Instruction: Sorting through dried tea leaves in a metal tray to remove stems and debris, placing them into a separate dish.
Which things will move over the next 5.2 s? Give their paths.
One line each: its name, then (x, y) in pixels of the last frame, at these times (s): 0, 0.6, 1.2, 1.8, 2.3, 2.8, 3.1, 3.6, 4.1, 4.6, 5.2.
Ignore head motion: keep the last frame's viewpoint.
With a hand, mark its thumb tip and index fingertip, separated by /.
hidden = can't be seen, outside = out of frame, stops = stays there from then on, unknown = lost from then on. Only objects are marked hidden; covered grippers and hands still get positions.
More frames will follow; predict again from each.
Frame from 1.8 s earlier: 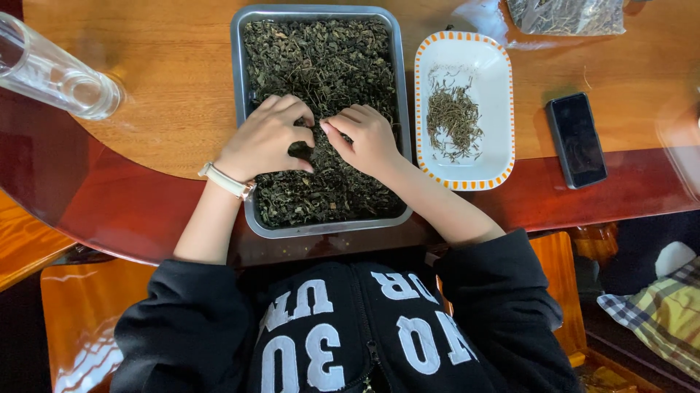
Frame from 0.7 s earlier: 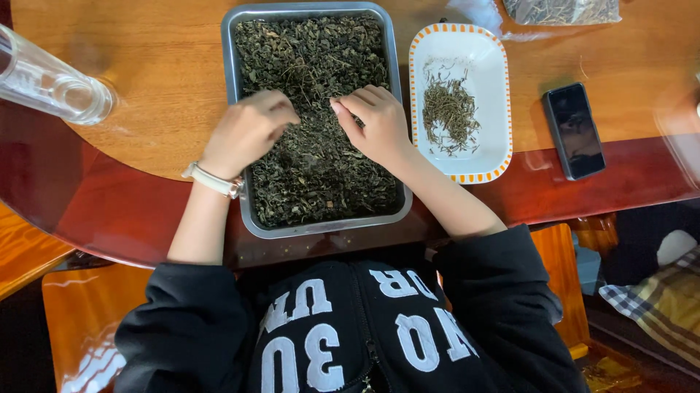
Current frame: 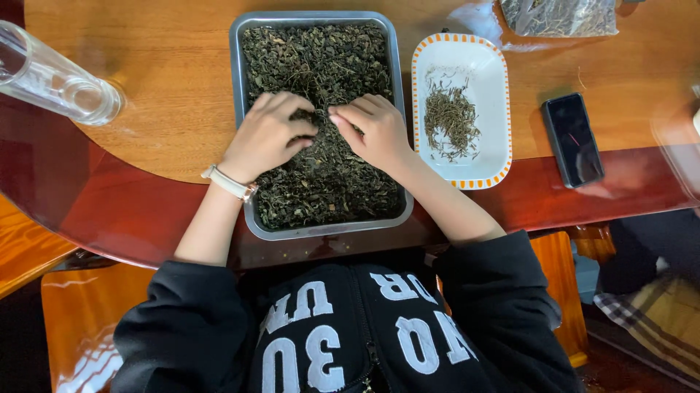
small dried tea sprig: hidden hidden hidden hidden hidden (319, 126) (322, 133) (323, 138) (316, 142) (316, 140) hidden
left hand: (310, 143)/(312, 138) (316, 139)/(316, 138) (305, 123)/(302, 126) (306, 124)/(301, 129) (309, 127)/(302, 130) (312, 126)/(315, 129) (314, 133)/(316, 135) (318, 138)/(318, 141) (310, 139)/(311, 142) (313, 141)/(314, 143) (309, 134)/(308, 139)
right hand: (335, 113)/(333, 113) (323, 138)/(325, 134) (339, 133)/(341, 136) (345, 151)/(347, 148) (336, 141)/(350, 152) (334, 131)/(329, 137) (332, 130)/(328, 134) (329, 133)/(329, 140) (323, 138)/(317, 118) (320, 138)/(320, 138) (335, 131)/(332, 134)

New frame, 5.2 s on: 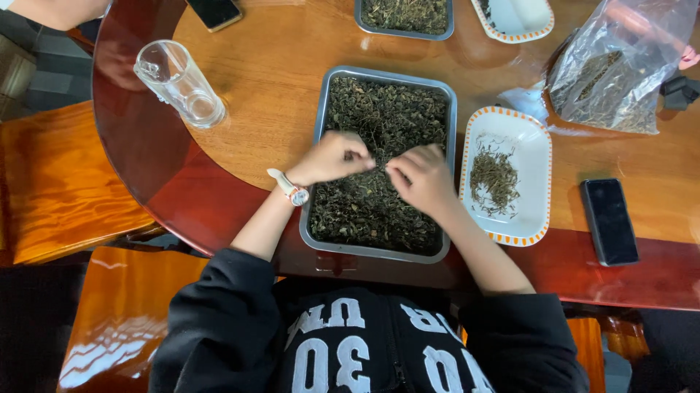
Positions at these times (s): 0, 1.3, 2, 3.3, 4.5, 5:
left hand: (372, 163)/(369, 167) (332, 125)/(323, 101) (325, 128)/(322, 101) (363, 143)/(371, 139) (367, 158)/(373, 154) (380, 180)/(383, 175)
right hand: (393, 165)/(390, 168) (490, 197)/(492, 200) (489, 211)/(494, 210) (397, 161)/(396, 154) (405, 176)/(400, 171) (407, 165)/(406, 168)

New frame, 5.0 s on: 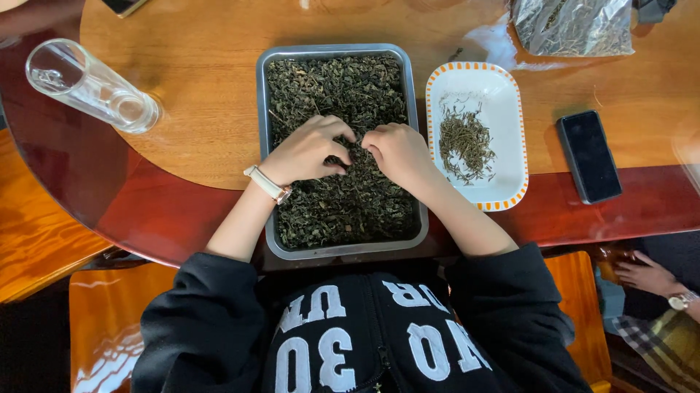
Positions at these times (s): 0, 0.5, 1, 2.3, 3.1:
left hand: (344, 173)/(346, 167) (327, 151)/(327, 149) (335, 149)/(337, 150) (340, 136)/(341, 138) (347, 139)/(350, 140)
right hand: (371, 146)/(371, 150) (383, 141)/(377, 147) (380, 149)/(381, 150) (357, 146)/(353, 143) (354, 132)/(352, 116)

